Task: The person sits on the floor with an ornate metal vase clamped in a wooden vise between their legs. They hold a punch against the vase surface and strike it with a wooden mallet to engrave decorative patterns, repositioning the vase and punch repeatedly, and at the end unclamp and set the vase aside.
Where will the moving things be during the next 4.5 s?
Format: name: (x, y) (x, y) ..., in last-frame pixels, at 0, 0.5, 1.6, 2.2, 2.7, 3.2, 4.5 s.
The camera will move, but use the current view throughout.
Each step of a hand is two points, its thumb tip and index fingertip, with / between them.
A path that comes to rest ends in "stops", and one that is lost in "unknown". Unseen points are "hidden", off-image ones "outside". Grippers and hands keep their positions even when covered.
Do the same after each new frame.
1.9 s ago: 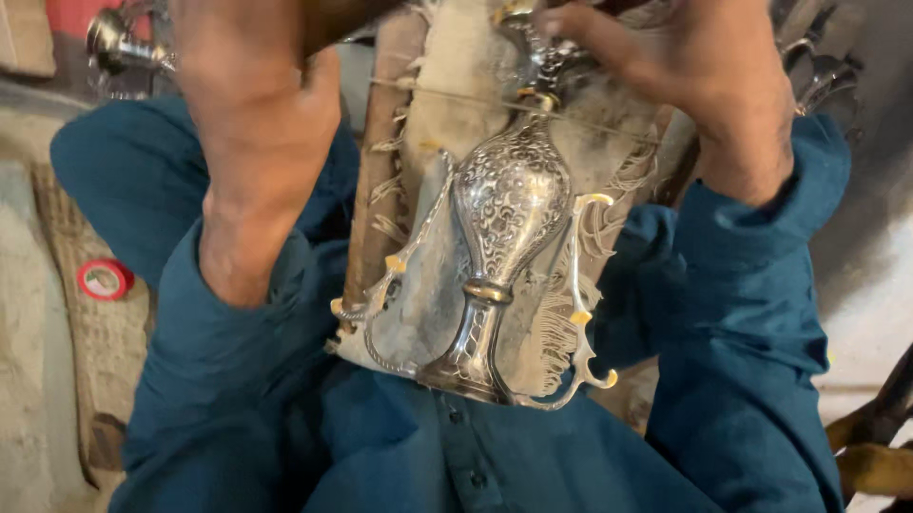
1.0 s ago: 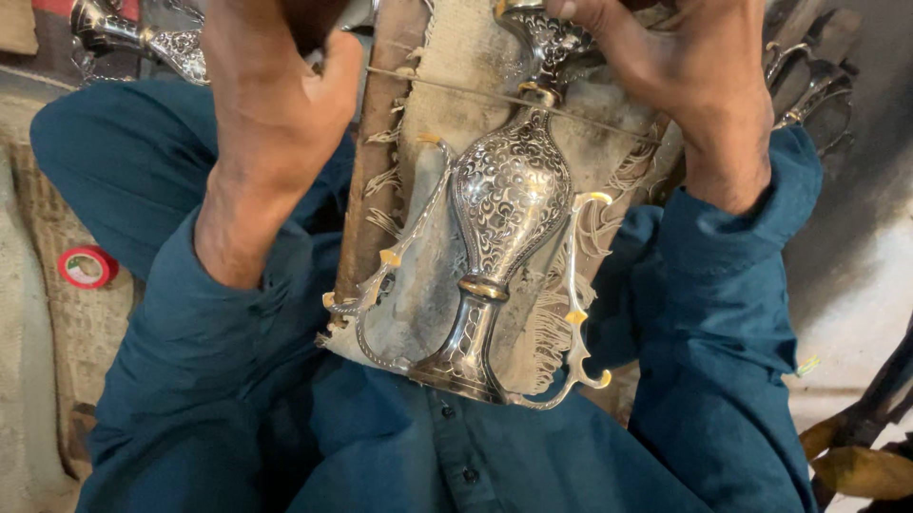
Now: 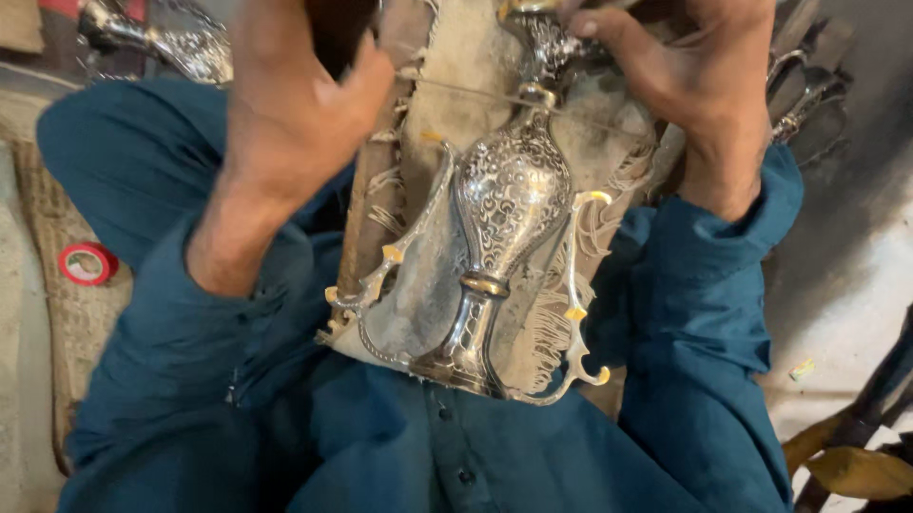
wooden mallet stick: (337, 29) (327, 22) outside (334, 21) (406, 5) (382, 7) outside
left hand: (367, 59)/(358, 4) (339, 38)/outside (296, 28)/(318, 9) (361, 52)/outside (300, 19)/(329, 3) (324, 14)/(339, 10) (299, 28)/outside
right hand: (601, 20)/(601, 3) (593, 6)/(599, 0) (584, 0)/outside (608, 19)/(606, 11) (596, 23)/(604, 4) (599, 34)/(605, 18) (611, 26)/(609, 20)

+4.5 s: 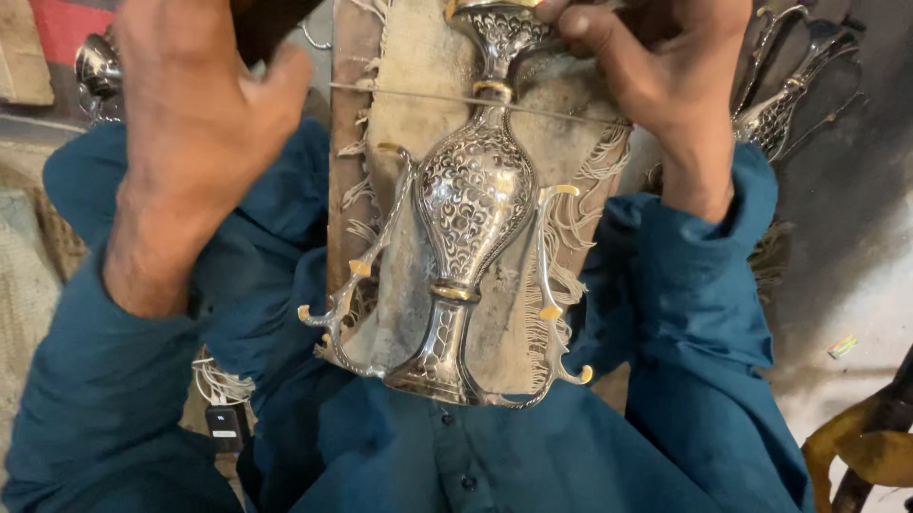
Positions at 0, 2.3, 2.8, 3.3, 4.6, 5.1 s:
engraved two-handled metal vase: (474, 204) (474, 204) (474, 204) (474, 204) (479, 206) (490, 176)
wooden mallet stick: (268, 23) hidden hidden (315, 10) (279, 271) (279, 271)

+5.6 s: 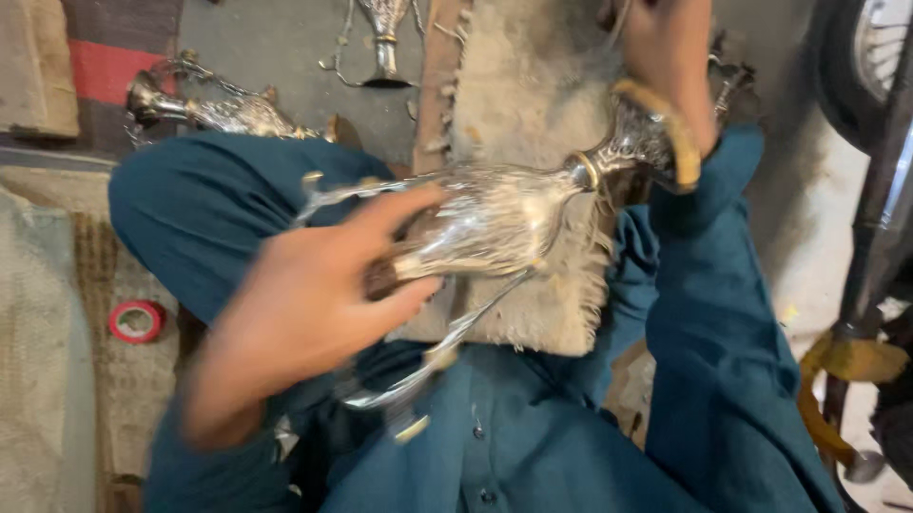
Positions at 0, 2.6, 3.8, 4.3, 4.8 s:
engraved two-handled metal vase: (478, 224) (432, 218) hidden (492, 168) (499, 179)
thin clamping cord: hidden hidden (529, 60) (522, 78) (531, 92)
left hand: (420, 293)/(423, 195) (419, 283)/(416, 162) unknown

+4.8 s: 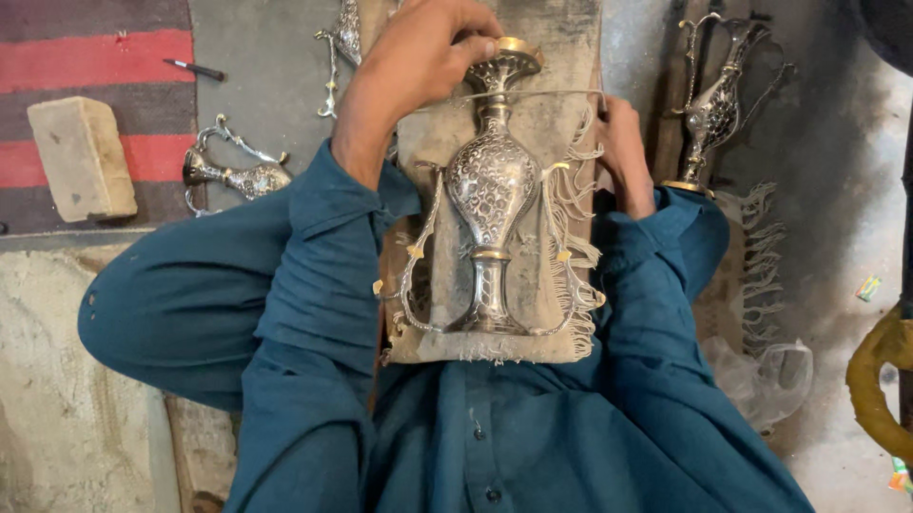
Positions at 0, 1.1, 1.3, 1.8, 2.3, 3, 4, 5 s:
wooden mallet stick: (382, 331) (382, 331) (382, 331) (382, 331) (382, 331) (382, 331) (258, 165) (371, 14)
thin clamping cord: (516, 94) (516, 105) (517, 107) (519, 95) (515, 108) (469, 109) stops
left hand: (492, 48)/(493, 31) (506, 53)/(497, 39) (508, 54)/(499, 39) (512, 52)/(505, 39) (510, 56)/(500, 45) (386, 100)/(402, 56) (316, 258)/(283, 216) (324, 96)/(339, 30)
right hand: (578, 96)/(573, 80) (568, 141)/(565, 111) (578, 132)/(583, 106) (583, 134)/(574, 121) (575, 105)/(589, 66) (661, 96)/(660, 81) (522, 56)/(538, 35) (526, 60)/(534, 15)

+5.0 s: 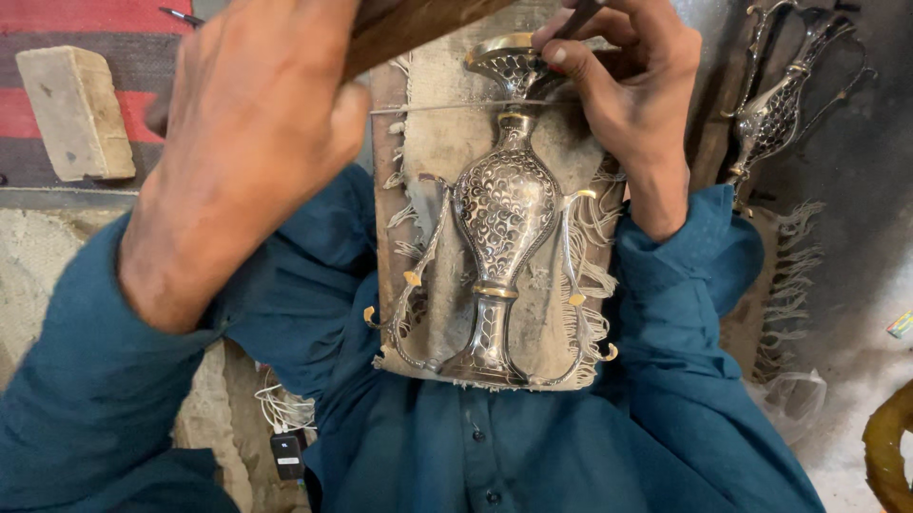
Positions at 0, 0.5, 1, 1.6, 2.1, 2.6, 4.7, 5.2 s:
wooden mallet stick: (364, 36) (398, 19) (394, 11) (398, 6) (400, 8) (378, 3) hidden hidden
metal engraving punch: (575, 23) (568, 24) (560, 29) (556, 33) (555, 36) (555, 29) (574, 27) (577, 19)
left hand: (325, 81)/(343, 7) (319, 53)/(361, 3) (306, 27)/outside (303, 23)/outside (307, 33)/outside (285, 31)/outside (335, 35)/(362, 9) unknown
right hand: (563, 44)/outside (556, 46)/(571, 11) (543, 45)/(562, 1) (543, 49)/(557, 1) (550, 50)/(559, 6) (546, 46)/(555, 20) (564, 43)/(585, 15) (560, 45)/outside

